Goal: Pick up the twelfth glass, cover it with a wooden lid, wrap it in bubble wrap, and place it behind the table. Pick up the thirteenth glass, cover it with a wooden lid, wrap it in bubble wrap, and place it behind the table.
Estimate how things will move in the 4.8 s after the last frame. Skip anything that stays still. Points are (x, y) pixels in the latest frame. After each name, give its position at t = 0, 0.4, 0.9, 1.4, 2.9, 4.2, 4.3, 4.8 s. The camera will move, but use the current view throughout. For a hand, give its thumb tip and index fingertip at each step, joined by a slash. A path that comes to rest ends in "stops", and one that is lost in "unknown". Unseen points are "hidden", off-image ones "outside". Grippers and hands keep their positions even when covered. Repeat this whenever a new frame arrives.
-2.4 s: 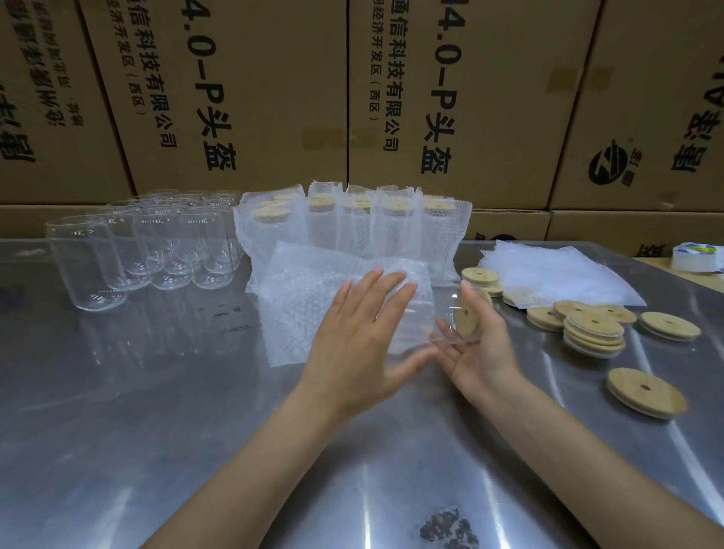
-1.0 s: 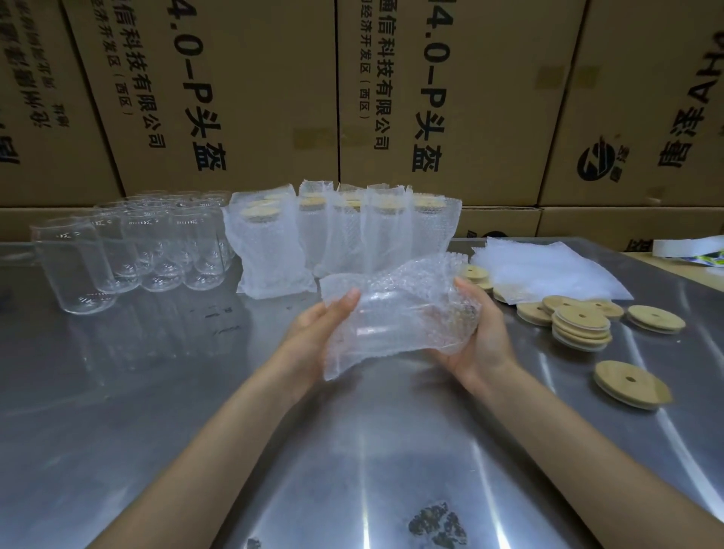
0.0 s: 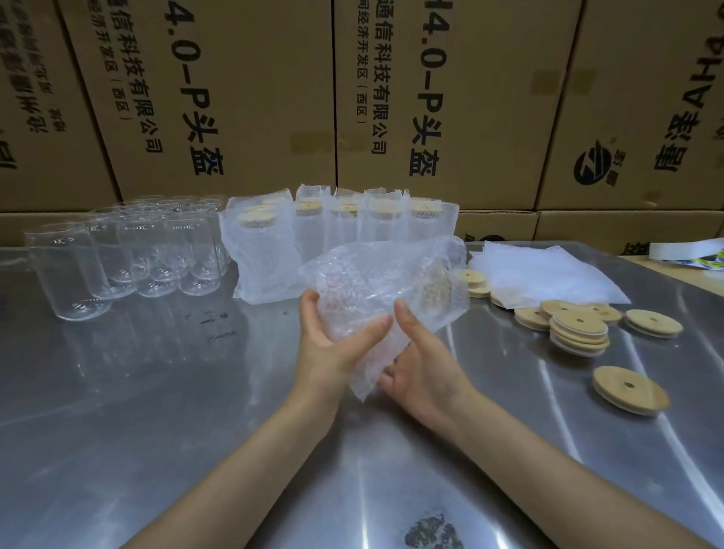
clear drinking glass: (390, 300) (420, 295) (411, 322) (354, 312) (316, 255) (309, 257) stops
round wooden lid: (443, 290) (471, 271) (423, 256) (350, 252) (313, 219) (306, 217) stops
bubble wrap pouch: (382, 303) (403, 305) (408, 327) (357, 312) (317, 258) stops
left hand: (394, 323)/(345, 283) (420, 352)/(360, 293) (416, 374)/(405, 314) (384, 333)/(327, 251) (280, 275)/(241, 261) (257, 288)/(224, 280) (255, 296)/(233, 286) (131, 285)/(108, 239)
right hand: (390, 300)/(356, 311) (450, 273)/(409, 276) (394, 311)/(398, 272) (349, 381)/(375, 305) (301, 279)/(335, 255) (326, 310)/(341, 299) (320, 324)/(333, 315) (298, 350)/(313, 326)

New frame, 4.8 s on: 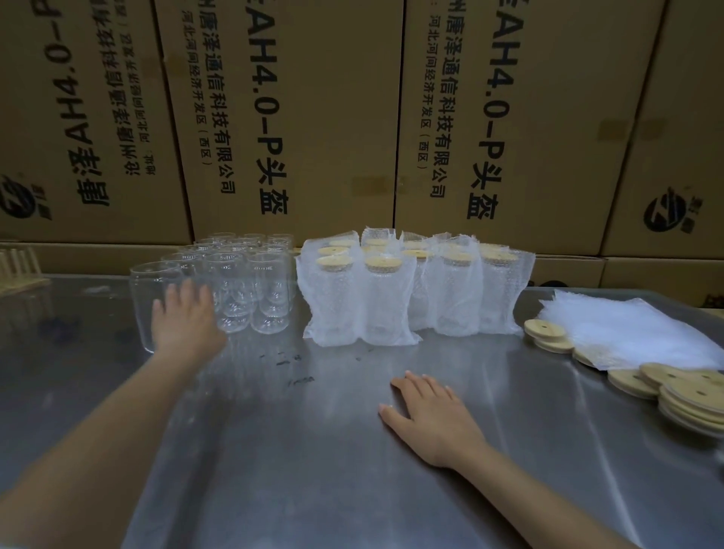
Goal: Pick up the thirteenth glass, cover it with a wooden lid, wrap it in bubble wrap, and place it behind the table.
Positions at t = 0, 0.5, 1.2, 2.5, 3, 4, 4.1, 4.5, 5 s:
clear drinking glass: (153, 297) (167, 308) (382, 395) (492, 390) (503, 394) stops
round wooden lid: (697, 392) (697, 392) (697, 392) (697, 392) (682, 393) (538, 406) (540, 399) (520, 300) (488, 323)
left hand: (219, 324)/(202, 280) (187, 306)/(171, 262) (375, 434)/(393, 420) (495, 403)/(473, 364) (504, 407)/(476, 367) (506, 412)/(478, 365) (517, 419)/(475, 363) (536, 425)/(479, 365) (531, 423)/(481, 369)
right hand: (381, 404)/(390, 376) (380, 403)/(388, 379) (374, 429)/(392, 351) (543, 382)/(543, 343) (651, 415)/(678, 391) (531, 426)/(532, 394) (536, 406)/(532, 387) (543, 314)/(536, 286) (486, 349)/(488, 324)

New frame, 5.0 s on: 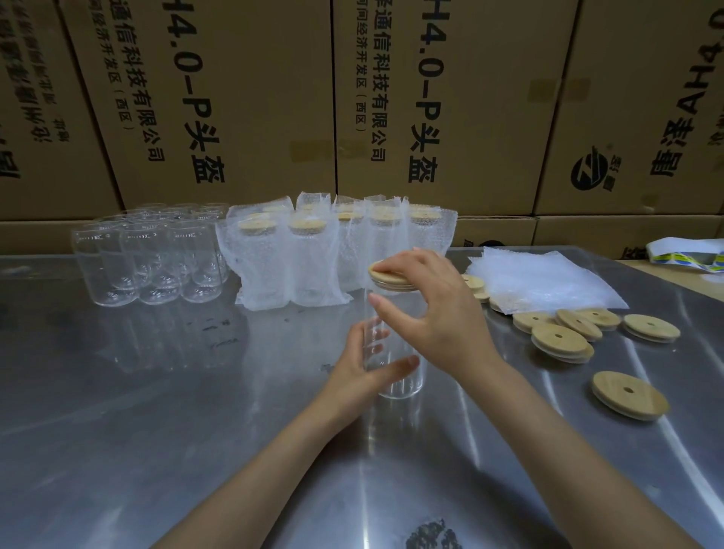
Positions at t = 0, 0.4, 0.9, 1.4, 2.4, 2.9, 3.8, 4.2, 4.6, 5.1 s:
clear drinking glass: (397, 340) (400, 340) (401, 338) (404, 338) (395, 351) (400, 342) (424, 313) (413, 312) (405, 317) (381, 329)
round wooden lid: (395, 275) (402, 273) (404, 272) (407, 273) (403, 274) (401, 275) (475, 286) (464, 292) (461, 300) (435, 309)
bubble wrap pouch: (543, 281) (543, 281) (543, 281) (542, 279) (423, 254) (305, 295) (299, 345) (302, 350) (305, 336) (313, 340)
left hand: (416, 358)/(385, 317) (420, 362)/(385, 316) (415, 363)/(389, 320) (418, 365)/(390, 316) (401, 319)/(343, 251) (285, 302)/(297, 293) (359, 370)/(340, 371) (341, 349)/(338, 372) (335, 307)/(344, 313) (380, 317)/(390, 312)
right hand: (372, 293)/(376, 271) (424, 286)/(425, 249) (476, 317)/(484, 303) (493, 299)/(495, 290) (398, 284)/(396, 282) (389, 295)/(407, 253) (449, 273)/(463, 278) (448, 278)/(438, 281) (429, 287)/(438, 297) (411, 297)/(414, 301)

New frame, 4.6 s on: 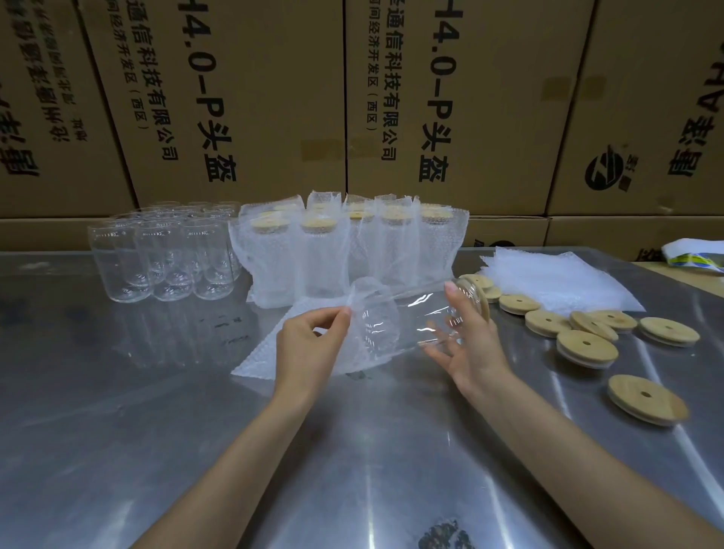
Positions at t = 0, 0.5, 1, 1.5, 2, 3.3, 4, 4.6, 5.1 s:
clear drinking glass: (416, 317) (392, 329) (409, 329) (410, 320) (393, 314) (388, 317) (370, 302) (406, 317) (423, 310)
round wooden lid: (474, 300) (448, 309) (466, 314) (468, 309) (453, 302) (444, 320) (418, 269) (450, 281) (467, 270)
bubble wrap pouch: (317, 334) (326, 338) (342, 352) (356, 348) (363, 325) (379, 317) (356, 308) (395, 324) (422, 325)
left hand: (347, 306)/(355, 312) (392, 316)/(403, 312) (309, 302)/(294, 328) (339, 313)/(333, 314) (363, 311)/(360, 296) (388, 313)/(341, 279) (337, 282)/(352, 288) (391, 316)/(357, 302) (434, 363)/(409, 307)
right hand: (441, 286)/(450, 297) (423, 297)/(426, 301) (445, 292)/(446, 300) (456, 286)/(443, 291) (438, 283)/(428, 276) (435, 294)/(405, 296) (450, 269)/(445, 265) (431, 279)/(394, 283) (450, 256)/(443, 247)

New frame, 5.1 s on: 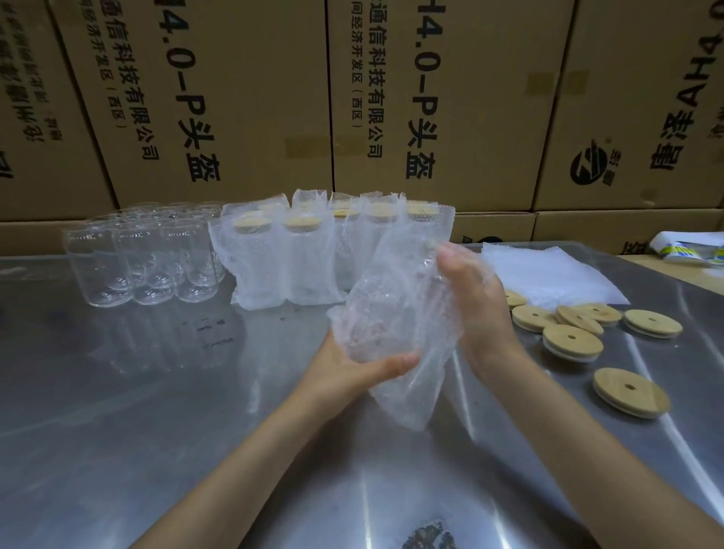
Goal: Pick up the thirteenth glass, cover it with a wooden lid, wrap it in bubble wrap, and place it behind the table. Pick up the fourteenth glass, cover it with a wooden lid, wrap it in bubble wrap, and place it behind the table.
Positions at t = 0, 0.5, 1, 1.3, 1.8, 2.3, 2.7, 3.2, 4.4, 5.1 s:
clear drinking glass: (407, 308) (374, 343) (369, 309) (411, 269) (365, 261) (351, 258) (349, 257) (344, 258) (349, 261) (349, 261)
round wooden lid: (450, 266) (368, 279) (370, 255) (427, 232) (368, 223) (353, 222) stops
bubble wrap pouch: (405, 323) (374, 349) (357, 311) (403, 269) (363, 259) (353, 260) (349, 259) (343, 260) (349, 263) (349, 263)
clear drinking glass: (191, 264) (191, 264) (191, 264) (191, 264) (191, 264) (191, 264) (191, 264) (191, 264) (187, 258) (199, 299)
left hand: (417, 362)/(393, 305) (404, 338)/(347, 250) (298, 253)/(260, 221) (271, 297)/(231, 291) (277, 282)/(227, 271) (280, 281)/(229, 266) (278, 278)/(229, 268) (276, 279)/(232, 269) (195, 265)/(182, 215) (217, 309)/(205, 314)
right hand: (432, 252)/(426, 243) (390, 302)/(391, 250) (341, 350)/(371, 300) (374, 280)/(430, 276) (341, 273)/(388, 254) (329, 275)/(374, 256) (336, 263)/(377, 236) (329, 248)/(372, 221) (337, 316)/(379, 288) (351, 307)/(377, 288)

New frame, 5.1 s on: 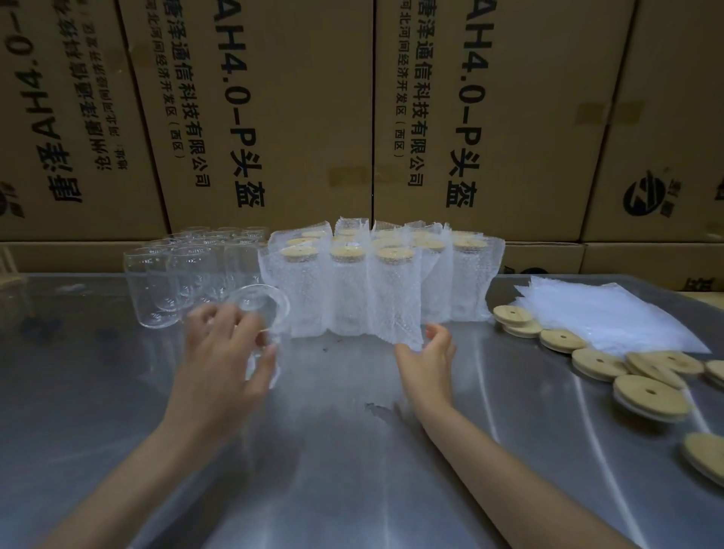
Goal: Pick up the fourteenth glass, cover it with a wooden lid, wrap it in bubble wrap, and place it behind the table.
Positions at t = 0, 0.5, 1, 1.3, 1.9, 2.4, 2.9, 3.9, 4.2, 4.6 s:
clear drinking glass: (256, 334) (398, 382) (449, 367) (442, 369) (440, 373) (440, 374) (450, 378) (452, 378) stops
round wooden lid: (652, 396) (652, 396) (652, 396) (652, 396) (629, 390) (539, 364) (514, 292) (442, 308) stops
round wooden lid: hidden hidden hidden hidden (643, 407) (534, 377) (539, 378) (552, 380) stops
left hand: (272, 345)/(258, 347) (423, 333)/(402, 340) (465, 376)/(426, 327) (457, 381)/(429, 343) (454, 384)/(426, 346) (454, 384)/(426, 345) (468, 388)/(436, 350) (473, 389)/(439, 352) (467, 391)/(438, 352) (466, 390)/(439, 350)
right hand: (399, 343)/(424, 324) (378, 399)/(397, 346) (427, 388)/(448, 333) (444, 389)/(435, 335) (532, 378)/(566, 360) (511, 377)/(517, 349) (497, 284)/(507, 270) (442, 331)/(433, 297) (533, 334)/(536, 329) (570, 332)/(579, 338)

